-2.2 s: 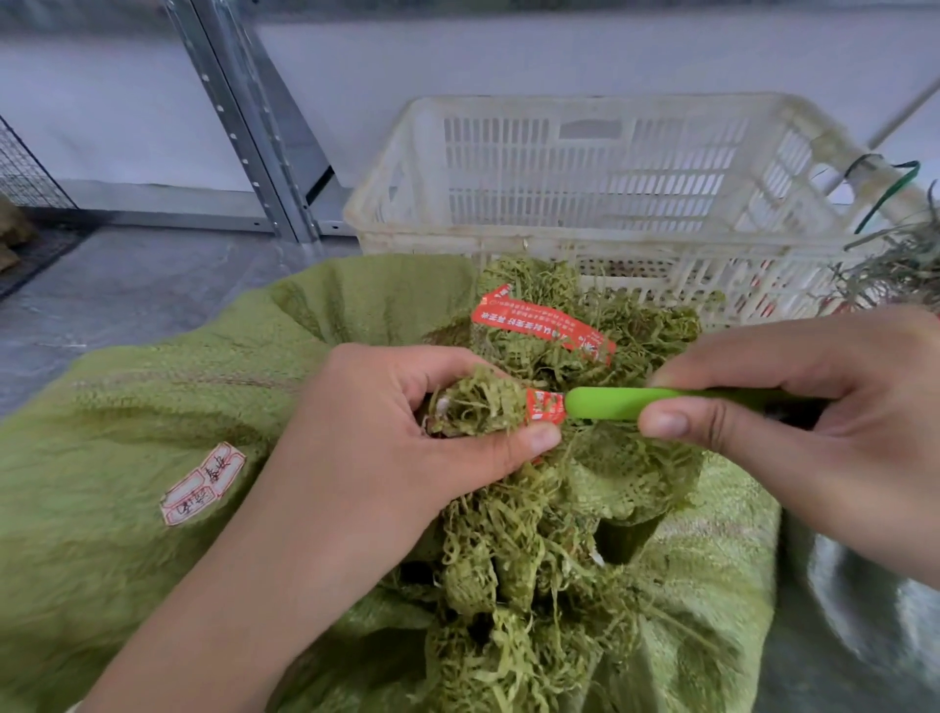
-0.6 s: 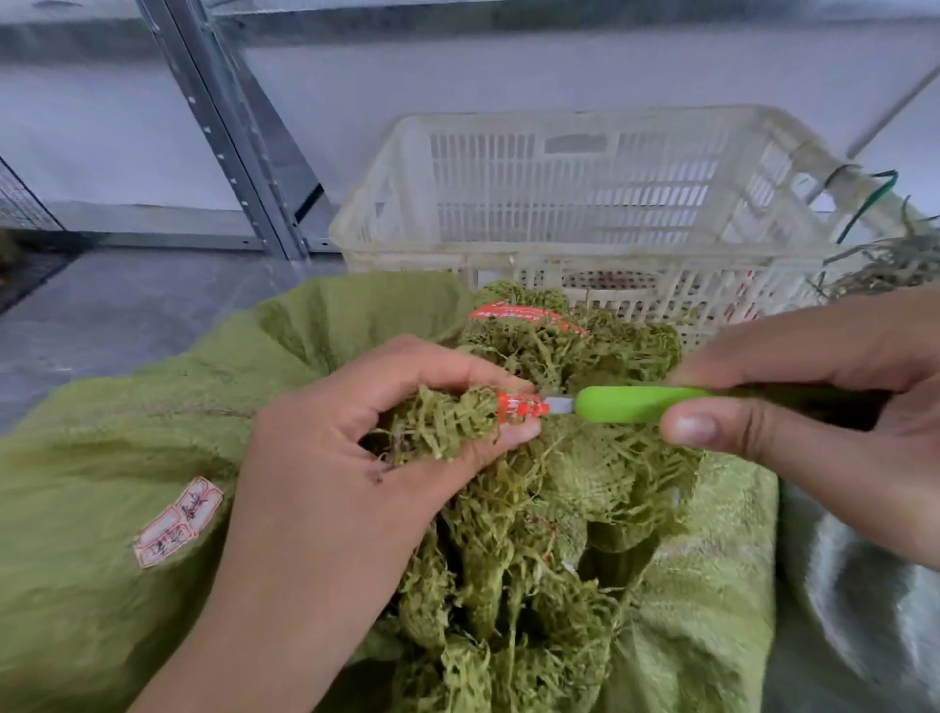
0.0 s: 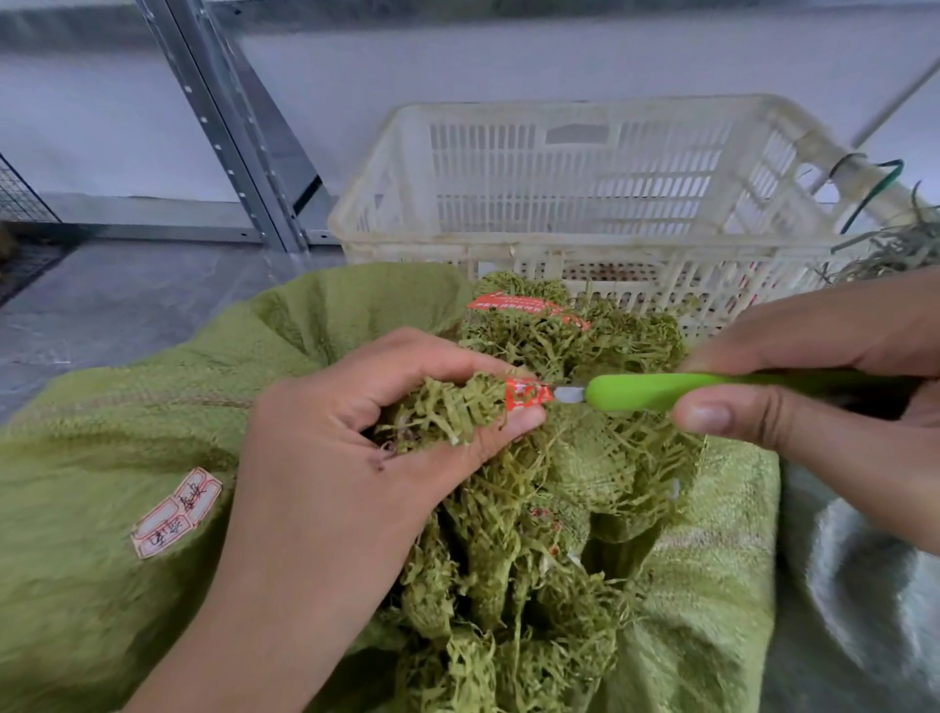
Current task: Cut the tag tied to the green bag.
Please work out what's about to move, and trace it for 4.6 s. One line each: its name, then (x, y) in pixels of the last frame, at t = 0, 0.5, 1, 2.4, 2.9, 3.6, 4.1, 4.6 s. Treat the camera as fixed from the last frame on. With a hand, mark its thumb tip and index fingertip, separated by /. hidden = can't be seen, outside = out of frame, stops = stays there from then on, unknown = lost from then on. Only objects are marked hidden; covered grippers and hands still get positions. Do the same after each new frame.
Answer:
green woven sack: hidden hidden hidden hidden hidden (432, 516) (419, 494) (425, 498)
green utility knife: hidden hidden hidden hidden hidden (796, 307) (639, 351) (612, 383)

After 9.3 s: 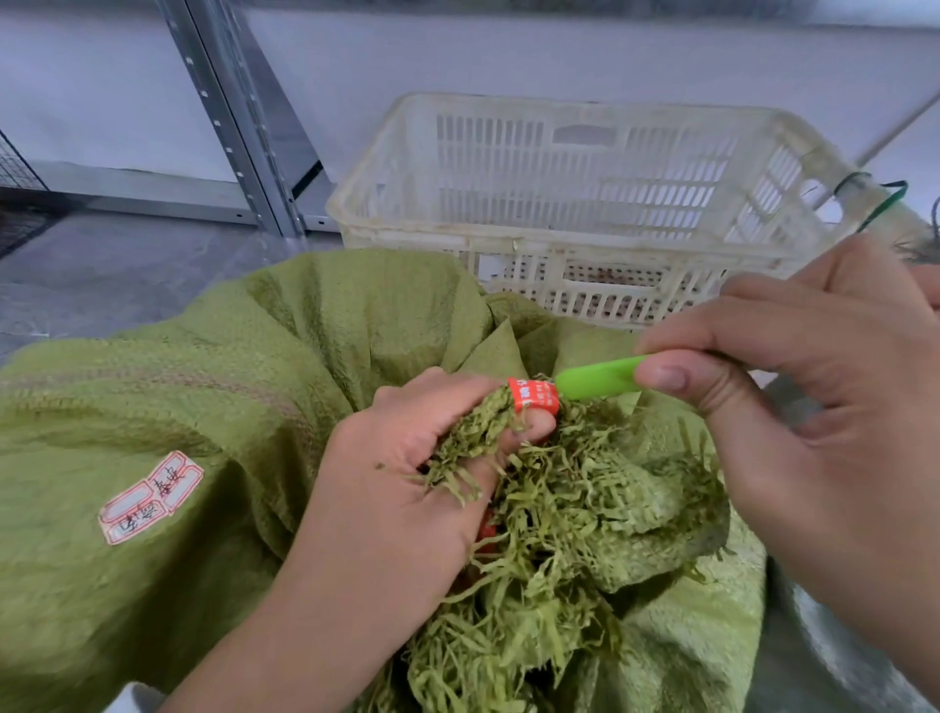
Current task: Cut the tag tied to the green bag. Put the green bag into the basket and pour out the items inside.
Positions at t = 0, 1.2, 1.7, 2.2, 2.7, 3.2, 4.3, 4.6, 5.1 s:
green woven sack: hidden hidden hidden hidden (342, 511) (339, 521) (466, 505) (424, 506) (403, 397)
green utility knife: hidden hidden hidden hidden (512, 394) (500, 413) hidden hidden hidden

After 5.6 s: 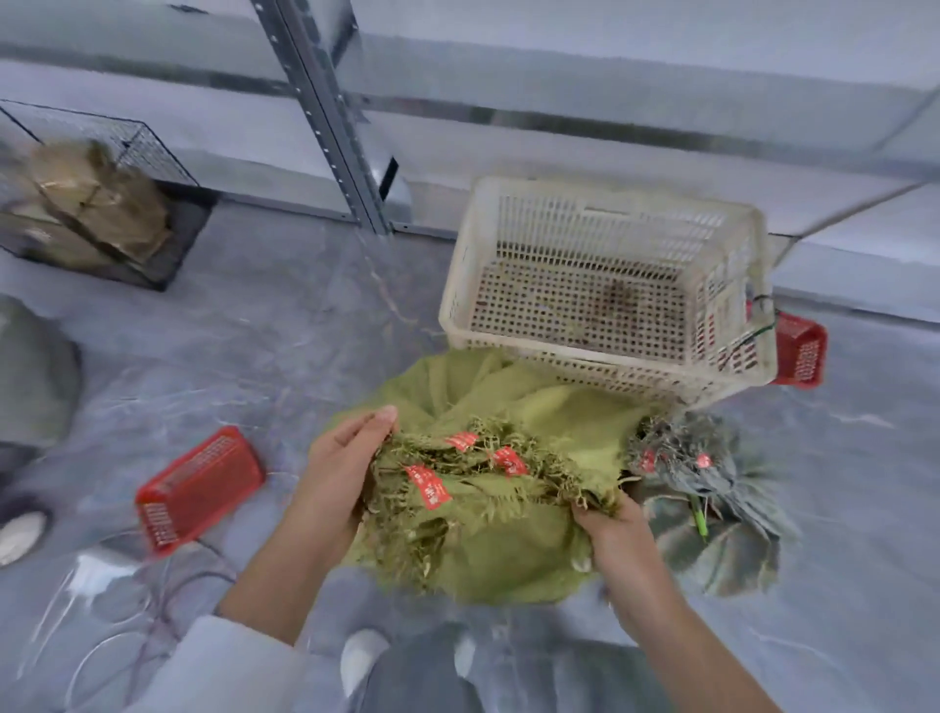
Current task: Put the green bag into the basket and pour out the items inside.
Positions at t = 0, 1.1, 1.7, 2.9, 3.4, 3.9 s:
green woven sack: (492, 485) hidden hidden (381, 366) (606, 249) (577, 285)

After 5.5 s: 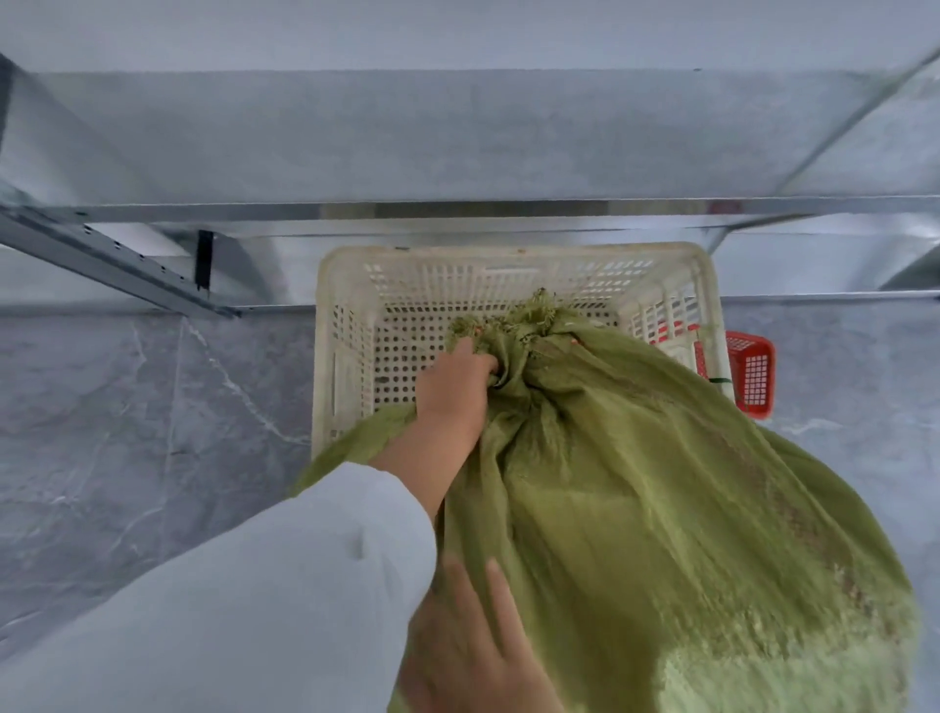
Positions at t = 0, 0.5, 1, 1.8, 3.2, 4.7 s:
green woven sack: (632, 515) (615, 475) (613, 461) (576, 537) (553, 535) (527, 406)
left hand: (482, 377)/(497, 368) (472, 371)/(485, 370) (472, 351)/(489, 350) (492, 374)/(494, 378) (522, 644)/(550, 554) (485, 541)/(454, 458)
right hand: (429, 635)/(424, 635) (458, 556)/(472, 550) (518, 552)/(506, 607) (532, 395)/(529, 398) (601, 606)/(608, 541) (608, 493)/(630, 417)

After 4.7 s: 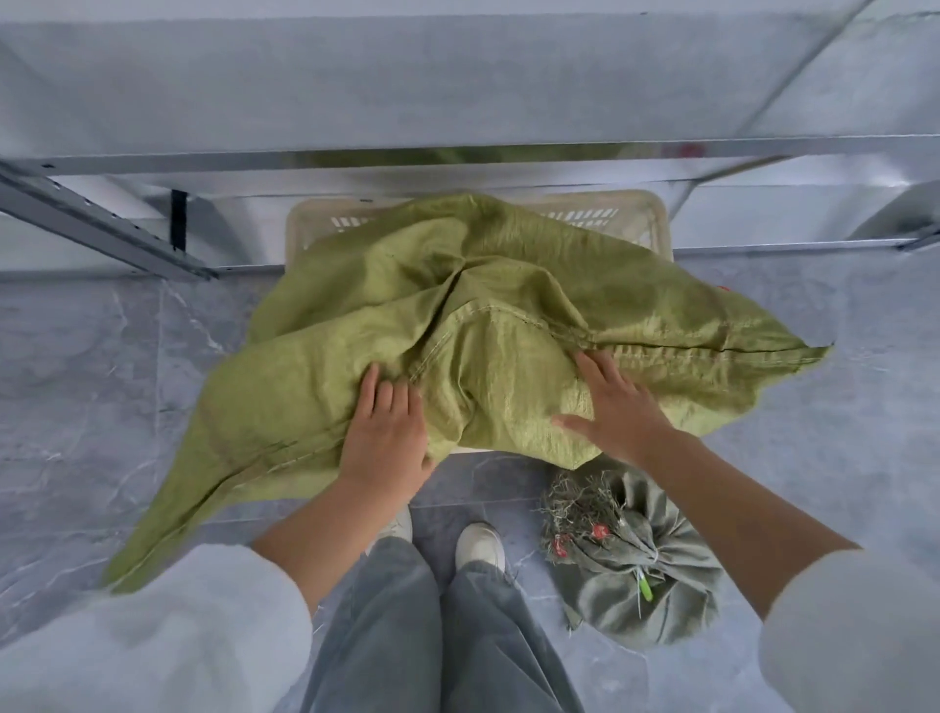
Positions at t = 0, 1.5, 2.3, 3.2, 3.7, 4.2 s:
green woven sack: (477, 338) (657, 249) hidden hidden hidden hidden
left hand: (439, 456)/(410, 386) (548, 34)/(490, 109) unknown
right hand: (550, 414)/(574, 349) (816, 39)/outside unknown

